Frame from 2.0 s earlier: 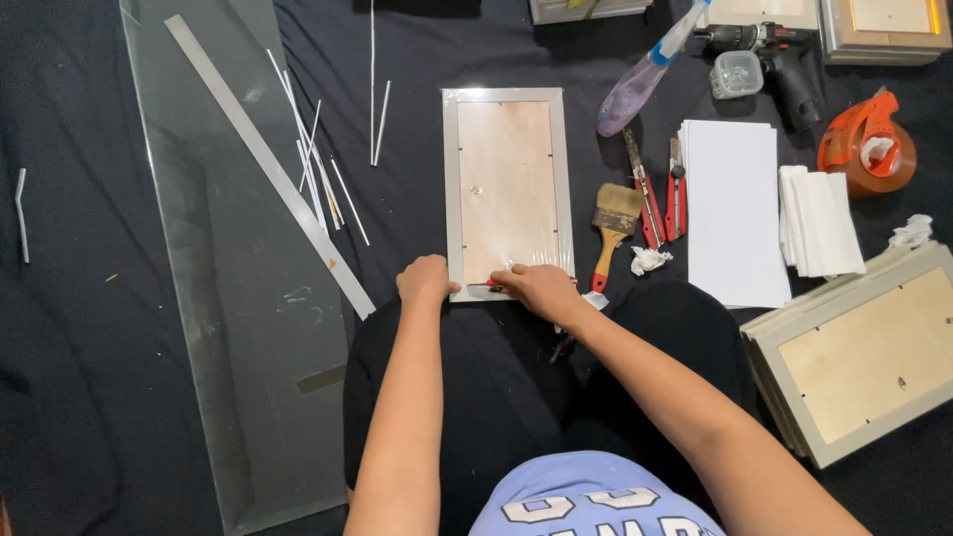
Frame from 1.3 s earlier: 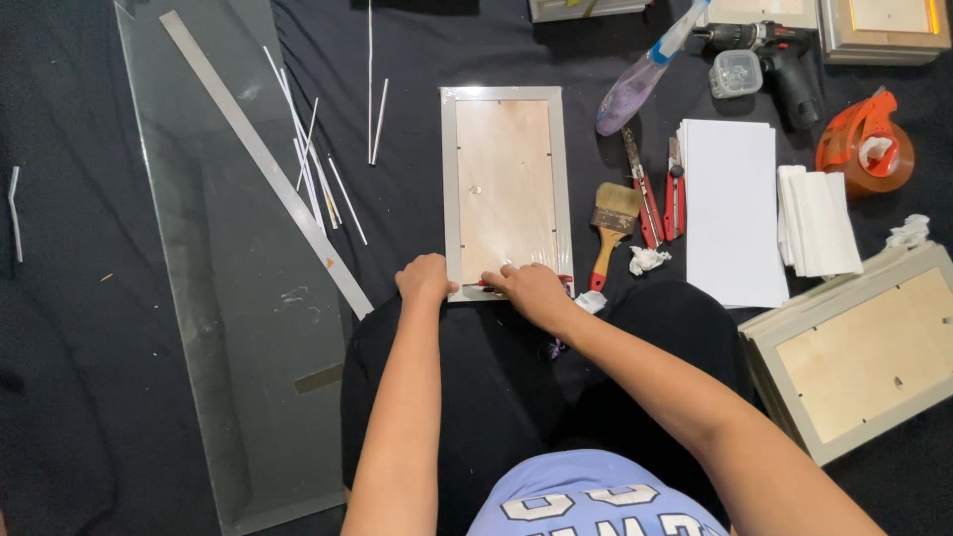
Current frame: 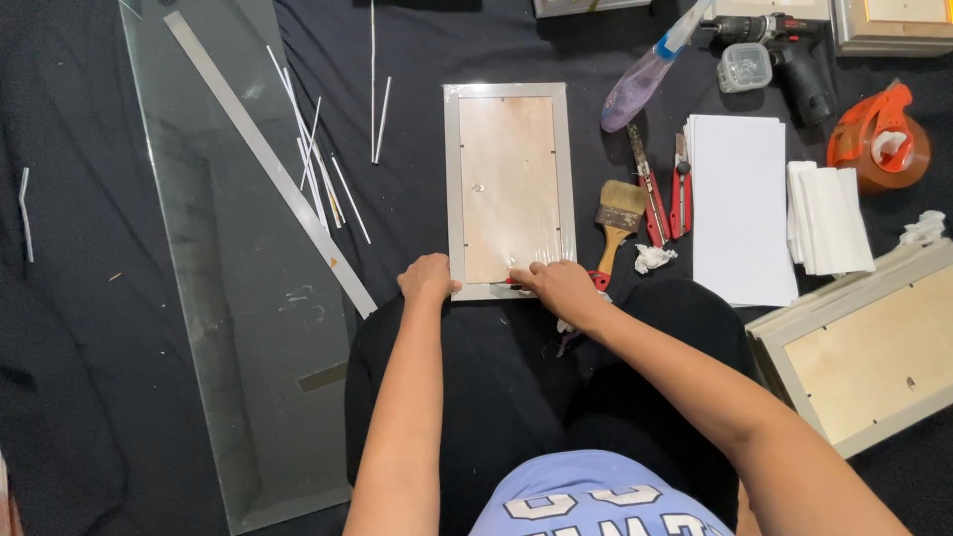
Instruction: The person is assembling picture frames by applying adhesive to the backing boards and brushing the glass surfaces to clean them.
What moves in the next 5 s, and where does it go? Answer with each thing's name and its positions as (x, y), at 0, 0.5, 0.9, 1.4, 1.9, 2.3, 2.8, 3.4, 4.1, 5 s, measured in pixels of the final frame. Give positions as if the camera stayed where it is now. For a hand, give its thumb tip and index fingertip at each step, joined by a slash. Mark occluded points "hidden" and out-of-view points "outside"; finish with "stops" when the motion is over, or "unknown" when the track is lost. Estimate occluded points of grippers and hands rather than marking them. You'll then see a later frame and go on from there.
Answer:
red utility knife with purple tassel: (514, 278) (527, 279) (532, 279) (535, 278) (539, 281) (536, 279) (535, 278) (542, 278) (552, 277) (540, 276)
right hand: (526, 286)/(515, 277) (538, 285)/(529, 273) (544, 286)/(532, 275) (546, 283)/(531, 274) (554, 283)/(538, 274) (546, 283)/(534, 273) (548, 282)/(535, 274) (555, 282)/(540, 272) (566, 281)/(551, 270) (554, 281)/(538, 270)

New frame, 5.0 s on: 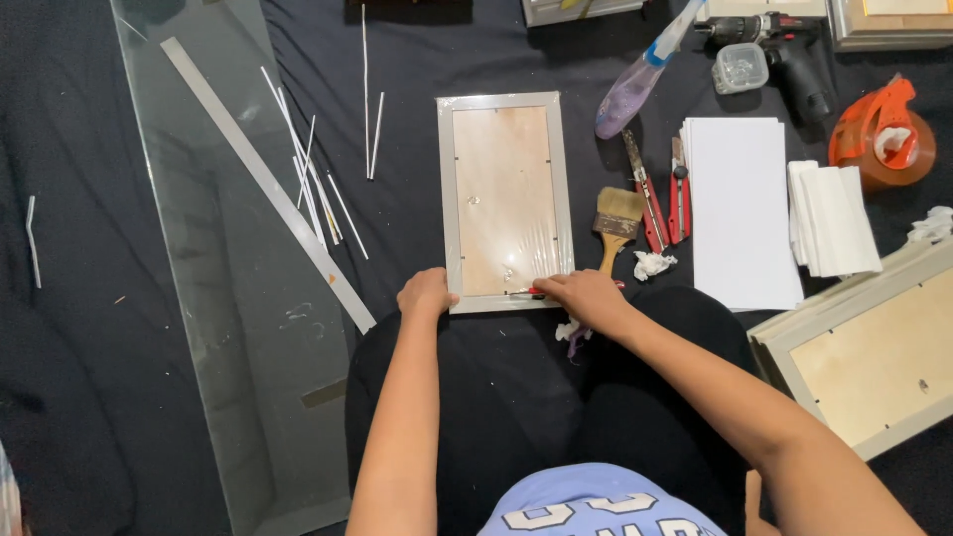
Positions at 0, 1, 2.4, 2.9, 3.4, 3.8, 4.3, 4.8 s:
red utility knife with purple tassel: (539, 289) (567, 289) (577, 290) (585, 289) (587, 288) (599, 288) (586, 287) (590, 287)
left hand: (456, 297)/(445, 288) (456, 298)/(445, 291) (516, 307)/(536, 286) stops
right hand: (553, 293)/(537, 283) (582, 293)/(567, 282) (589, 297)/(575, 283) (600, 294)/(583, 282) (599, 295)/(584, 283) (611, 295)/(598, 281) (600, 293)/(584, 282) (606, 289)/(589, 281)

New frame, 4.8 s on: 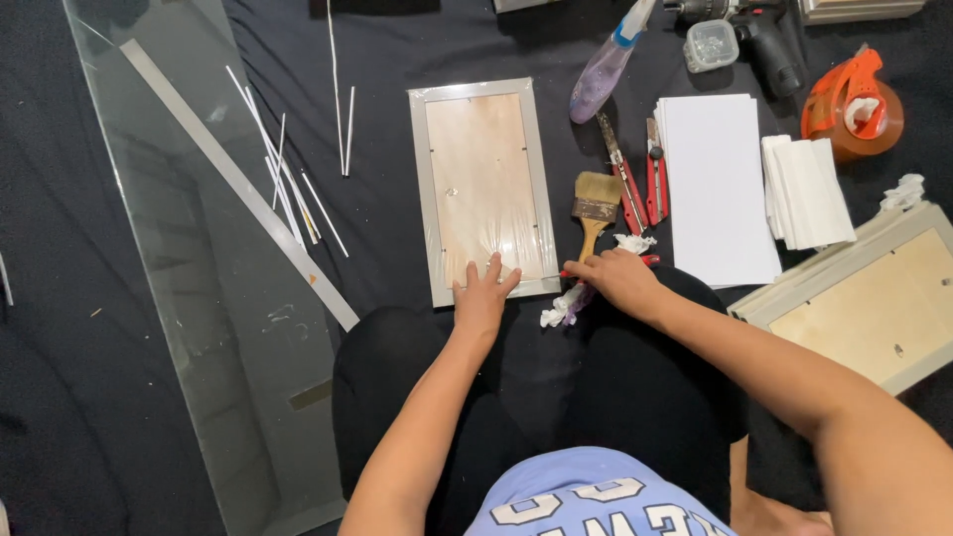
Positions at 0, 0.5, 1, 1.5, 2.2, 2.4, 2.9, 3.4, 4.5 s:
red utility knife with purple tassel: (569, 272) (569, 271) (592, 241) (561, 218) (443, 127) (431, 124) stops
left hand: (493, 299)/(516, 273) (496, 294)/(516, 273) (508, 310)/(522, 259) (525, 325)/(546, 266) (482, 301)/(484, 253) (481, 300)/(486, 255) (479, 303)/(486, 256) (484, 306)/(488, 254) (487, 306)/(492, 254)
right hand: (585, 273)/(568, 266) (585, 269)/(568, 264) (600, 251)/(593, 234) (547, 236)/(550, 219) (437, 134)/(445, 133) (427, 132)/(433, 130) (428, 131)/(433, 129) (427, 131)/(432, 130) (430, 141)/(435, 135)

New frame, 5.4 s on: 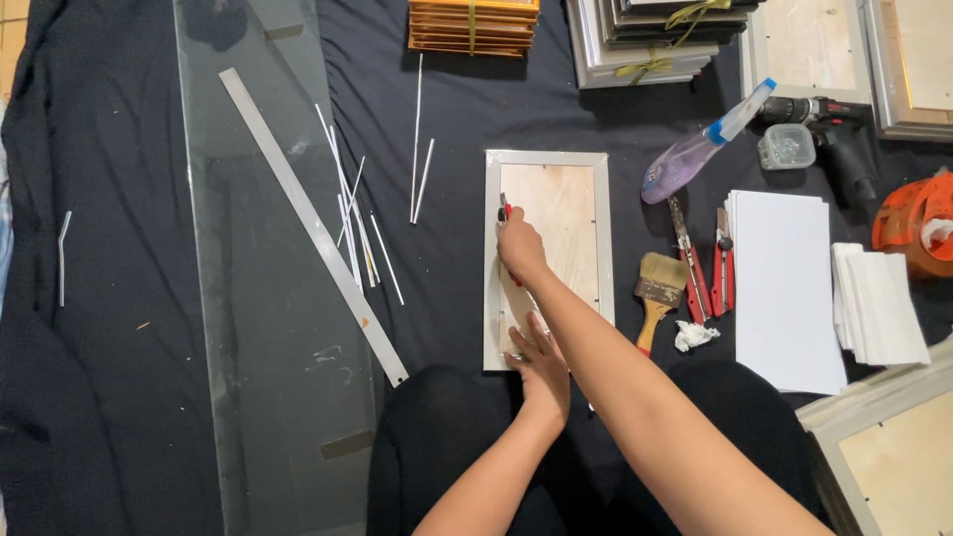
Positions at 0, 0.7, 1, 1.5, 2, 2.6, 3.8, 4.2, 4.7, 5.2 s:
red utility knife with purple tassel: (508, 214) (507, 231) (506, 237) (507, 251) (507, 262) (514, 254) (505, 255) (504, 271) (504, 288) (503, 291)
left hand: (537, 364)/(546, 320) (542, 367)/(544, 320) (551, 368)/(547, 324) (561, 366)/(547, 329) (566, 366)/(556, 335) (559, 360)/(545, 339) (561, 365)/(550, 331) (566, 372)/(558, 341) (563, 397)/(565, 364) (542, 420)/(556, 389)
right hand: (507, 225)/(508, 224) (509, 244)/(509, 239) (508, 252)/(509, 246) (509, 264)/(509, 258) (508, 276)/(511, 270) (514, 269)/(518, 258) (506, 271)/(509, 265) (508, 288)/(509, 280) (506, 306)/(508, 301) (503, 313)/(511, 303)

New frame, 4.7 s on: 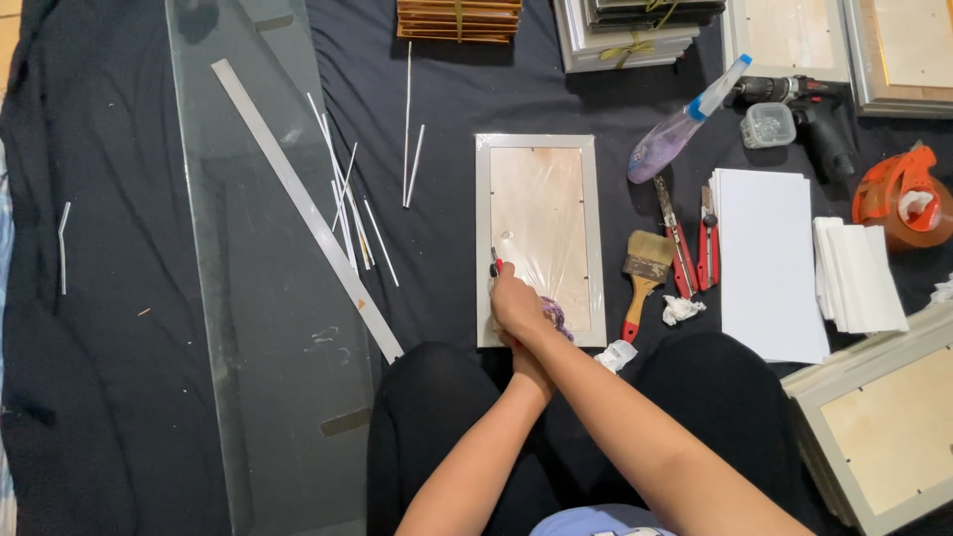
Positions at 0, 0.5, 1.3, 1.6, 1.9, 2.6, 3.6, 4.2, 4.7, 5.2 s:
red utility knife with purple tassel: (499, 268) (498, 272) (494, 270) (495, 278) (498, 287) (505, 261) (507, 274) stops
grey picture frame with wooden backing: (539, 238) (539, 238) (539, 238) (539, 238) (539, 238) (542, 204) (544, 203) (540, 197) stops
clear plastic wrap film: (541, 237) (541, 237) (541, 237) (541, 237) (541, 237) (543, 203) (546, 202) (541, 195) stops
left hand: (559, 373)/(561, 343) (539, 396)/(553, 366) (458, 278)/(492, 235) (460, 280)/(493, 235) (466, 293)/(495, 234) (482, 269)/(500, 213) (478, 260)/(494, 211) stops
right hand: (501, 284)/(503, 281) (499, 293)/(506, 285) (495, 285)/(498, 284) (496, 293)/(499, 294) (501, 302)/(501, 301) (510, 275)/(510, 277) (515, 291)/(509, 287) stops

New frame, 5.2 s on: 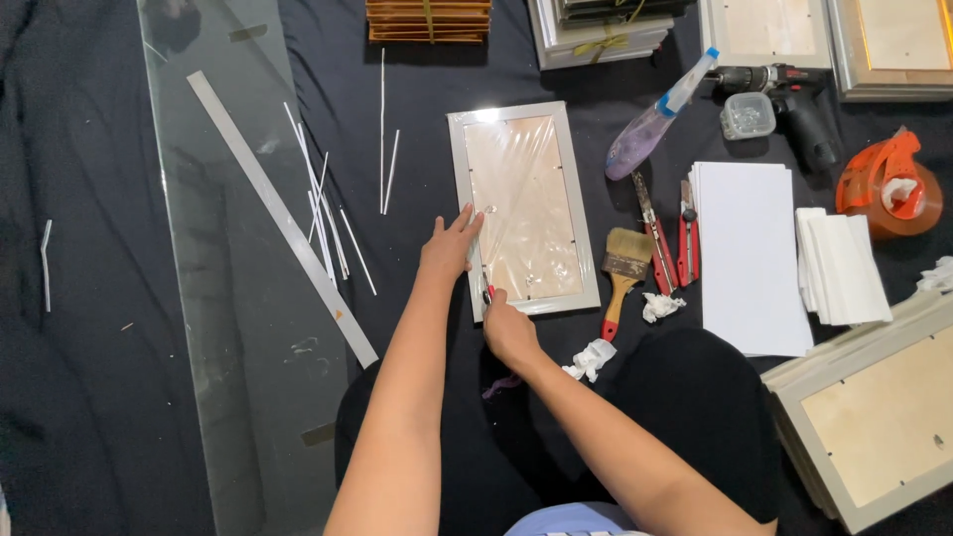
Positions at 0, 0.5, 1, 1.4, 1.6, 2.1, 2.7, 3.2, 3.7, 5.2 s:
red utility knife with purple tassel: (491, 293) (492, 302) (492, 302) (494, 309) (494, 312) (496, 321) (565, 282) (586, 273) (583, 268) (591, 272)
clear plastic wrap film: (524, 207) (524, 207) (524, 207) (524, 207) (524, 207) (524, 207) (524, 207) (523, 200) (517, 163) (480, 63)
left hand: (464, 267)/(478, 216) (464, 265)/(477, 215) (482, 274)/(479, 214) (482, 272)/(479, 213) (482, 273)/(479, 213) (481, 273)/(481, 213) (495, 290)/(483, 217) (500, 281)/(483, 237) (489, 204)/(491, 207) (488, 130)/(492, 98)
right hand: (496, 311)/(498, 304) (498, 322)/(499, 314) (498, 322)/(498, 316) (500, 328)/(501, 322) (500, 332)/(502, 325) (501, 340)/(503, 335) (559, 298)/(564, 290) (577, 283)/(593, 268) (572, 282)/(588, 268) (580, 280)/(595, 269)

